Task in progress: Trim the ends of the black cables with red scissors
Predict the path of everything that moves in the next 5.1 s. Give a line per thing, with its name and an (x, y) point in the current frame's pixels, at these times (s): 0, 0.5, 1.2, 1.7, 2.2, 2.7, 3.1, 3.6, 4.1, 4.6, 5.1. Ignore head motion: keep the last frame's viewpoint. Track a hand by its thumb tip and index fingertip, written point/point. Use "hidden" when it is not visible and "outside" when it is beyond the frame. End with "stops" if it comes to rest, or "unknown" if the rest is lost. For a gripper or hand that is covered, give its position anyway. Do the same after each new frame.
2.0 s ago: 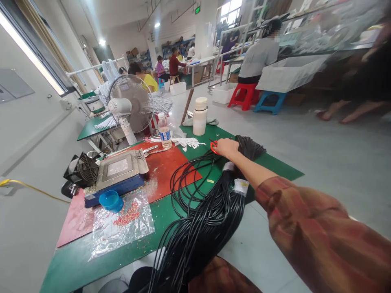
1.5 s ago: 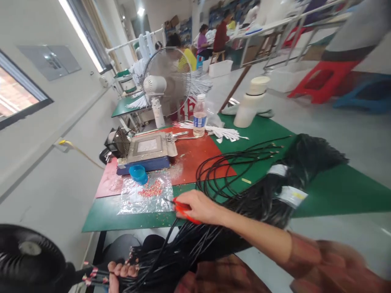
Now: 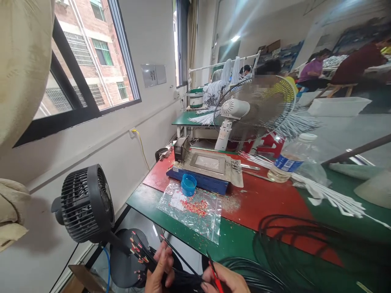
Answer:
bundle of black cables: (257, 278) (279, 285) outside outside outside outside outside outside outside stops
left hand: (164, 251)/(165, 242) (173, 243)/(175, 246) (190, 234)/(191, 247) (193, 226)/(191, 228) (194, 226)/(192, 223) (196, 237)/(198, 237) (197, 238)/(200, 248) (196, 238)/(199, 249) (199, 239)/(203, 254) (200, 243)/(202, 255) (198, 240)/(201, 251)

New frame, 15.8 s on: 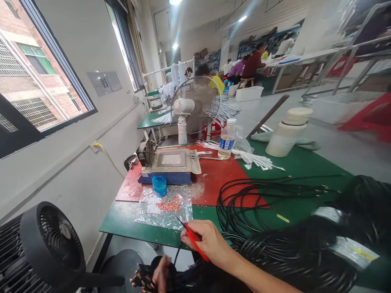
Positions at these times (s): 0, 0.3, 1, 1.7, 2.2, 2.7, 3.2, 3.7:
red scissors: hidden (189, 249) (181, 242) (189, 251) (188, 234) (182, 243) stops

